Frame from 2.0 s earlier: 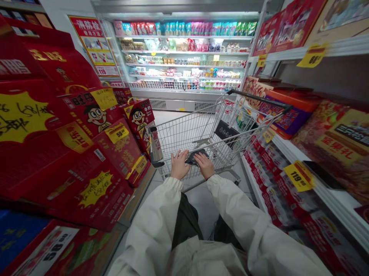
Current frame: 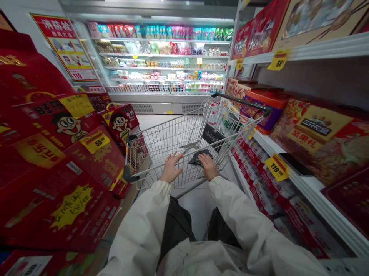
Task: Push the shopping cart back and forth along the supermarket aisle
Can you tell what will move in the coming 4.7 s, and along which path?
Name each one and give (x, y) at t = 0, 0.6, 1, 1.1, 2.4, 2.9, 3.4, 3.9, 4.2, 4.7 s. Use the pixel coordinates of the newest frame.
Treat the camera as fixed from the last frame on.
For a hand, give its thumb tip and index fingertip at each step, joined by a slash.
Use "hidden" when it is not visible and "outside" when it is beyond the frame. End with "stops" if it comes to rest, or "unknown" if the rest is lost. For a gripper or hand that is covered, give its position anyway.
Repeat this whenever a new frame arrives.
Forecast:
dark gray cloth: (199, 158) (203, 158) (202, 158) (202, 158) (207, 159) (210, 157) (219, 154) (221, 155) (225, 153) (242, 146)
left hand: (179, 169)/(184, 155) (174, 172)/(180, 158) (170, 172)/(176, 159) (170, 172)/(175, 159) (204, 166)/(204, 151) (202, 168)/(203, 152) stops
right hand: (206, 164)/(197, 156) (211, 165)/(201, 155) (210, 165)/(200, 156) (210, 165)/(200, 156) (216, 166)/(207, 156) (221, 165)/(212, 154) (228, 165)/(221, 153) (231, 166)/(223, 153) (234, 164)/(227, 152) (247, 155)/(243, 141)

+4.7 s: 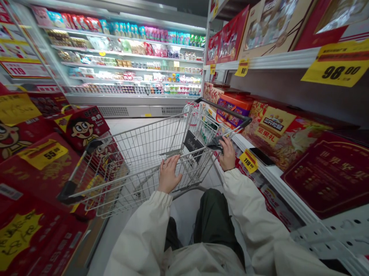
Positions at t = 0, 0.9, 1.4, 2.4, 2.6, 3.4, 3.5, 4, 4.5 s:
metal shopping cart: (157, 153) (158, 154) (158, 155) (162, 154) (163, 155) (167, 154) (168, 154) (169, 153) (172, 152)
dark gray cloth: (218, 146) (203, 147) (205, 146) (190, 149) (197, 146) (191, 149) (195, 149) (181, 156) (195, 149)
left hand: (179, 174)/(180, 157) (182, 173)/(183, 156) (166, 175)/(165, 159) (171, 177)/(170, 159) (164, 179)/(164, 162) (160, 181)/(158, 164) (152, 183)/(149, 167) (153, 186)/(152, 167) (166, 182)/(163, 164)
right hand: (223, 154)/(218, 142) (206, 152)/(204, 143) (212, 151)/(207, 139) (196, 156)/(188, 145) (202, 151)/(196, 141) (197, 156)/(189, 145) (200, 153)/(195, 141) (189, 162)/(180, 150) (195, 156)/(190, 144)

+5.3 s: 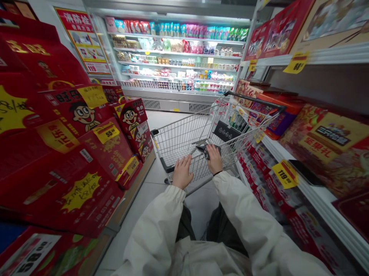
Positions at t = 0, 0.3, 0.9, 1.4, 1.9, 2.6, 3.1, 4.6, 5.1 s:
metal shopping cart: (205, 143) (204, 142) (204, 142) (204, 143) (203, 141) (203, 138) (204, 138) (208, 139) (210, 137)
dark gray cloth: (208, 150) (210, 149) (200, 155) (212, 149) (214, 144) (202, 153) (203, 153) (219, 157) (228, 157)
left hand: (191, 173)/(191, 156) (183, 172)/(182, 158) (181, 175)/(180, 159) (180, 178)/(182, 162) (187, 175)/(187, 159) (197, 175)/(198, 158) (195, 174)/(196, 158) (211, 170)/(208, 166) (225, 167)/(222, 164)
right hand: (211, 159)/(206, 146) (218, 156)/(210, 144) (204, 164)/(197, 150) (218, 157)/(212, 143) (219, 151)/(213, 139) (211, 159)/(201, 149) (211, 162)/(202, 149) (221, 160)/(218, 152) (230, 161)/(227, 154)

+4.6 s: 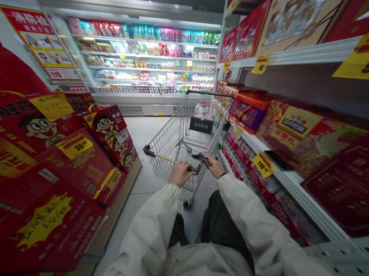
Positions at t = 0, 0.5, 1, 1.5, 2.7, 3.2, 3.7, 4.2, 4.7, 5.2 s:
metal shopping cart: (189, 142) (192, 140) (189, 139) (188, 140) (191, 140) (194, 139) (198, 139) stops
dark gray cloth: (202, 158) (211, 157) (210, 153) (209, 165) (201, 163) (208, 159) (208, 158) (204, 158) (190, 160) (208, 159)
left hand: (196, 172)/(192, 169) (209, 168)/(206, 165) (203, 173)/(206, 162) (201, 176)/(203, 161) (175, 168)/(181, 156) (187, 168)/(189, 156) (196, 172)/(197, 158) (180, 172)/(183, 157) (183, 173)/(184, 158) (182, 172)/(186, 158)
right hand: (204, 161)/(201, 154) (213, 161)/(210, 154) (217, 158)/(209, 149) (217, 172)/(208, 159) (208, 171)/(198, 159) (216, 167)/(209, 154) (211, 167)/(206, 154) (208, 167)/(204, 155) (195, 165)/(189, 155) (217, 166)/(209, 155)

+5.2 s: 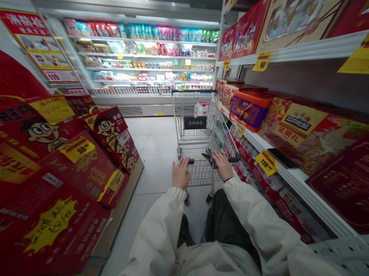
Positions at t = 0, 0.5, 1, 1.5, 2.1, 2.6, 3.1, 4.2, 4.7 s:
dark gray cloth: (212, 159) (201, 159) (210, 161) (226, 160) (199, 163) (200, 166) (198, 168) (200, 171) (203, 170)
right hand: (221, 165)/(212, 154) (207, 166)/(200, 154) (220, 167)/(210, 156) (231, 169)/(228, 155) (203, 171)/(196, 160) (206, 172)/(197, 163) (205, 174)/(195, 168) (209, 177)/(200, 168) (213, 178)/(203, 167)

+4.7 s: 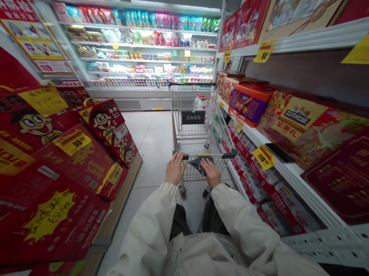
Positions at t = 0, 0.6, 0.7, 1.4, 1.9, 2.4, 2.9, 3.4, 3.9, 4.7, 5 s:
dark gray cloth: (199, 164) (199, 164) (198, 164) (203, 163) (207, 162) (211, 161) (210, 159) (214, 164) (212, 167) (211, 162) (210, 163)
left hand: (184, 163)/(184, 153) (182, 162)/(181, 152) (184, 163)/(182, 151) (190, 165)/(190, 152) (189, 166)/(189, 152) (187, 167)/(188, 151) (186, 166)/(187, 150) (189, 164)/(190, 148) (199, 162)/(201, 151) (187, 161)/(187, 148) (187, 161)/(189, 148)
right hand: (209, 172)/(199, 161) (208, 171)/(198, 161) (208, 171)/(199, 161) (213, 173)/(204, 160) (216, 171)/(208, 159) (219, 169)/(211, 159) (218, 169)/(210, 157) (223, 173)/(214, 163) (219, 174)/(210, 165) (218, 171)/(210, 161) (217, 171)/(209, 161)

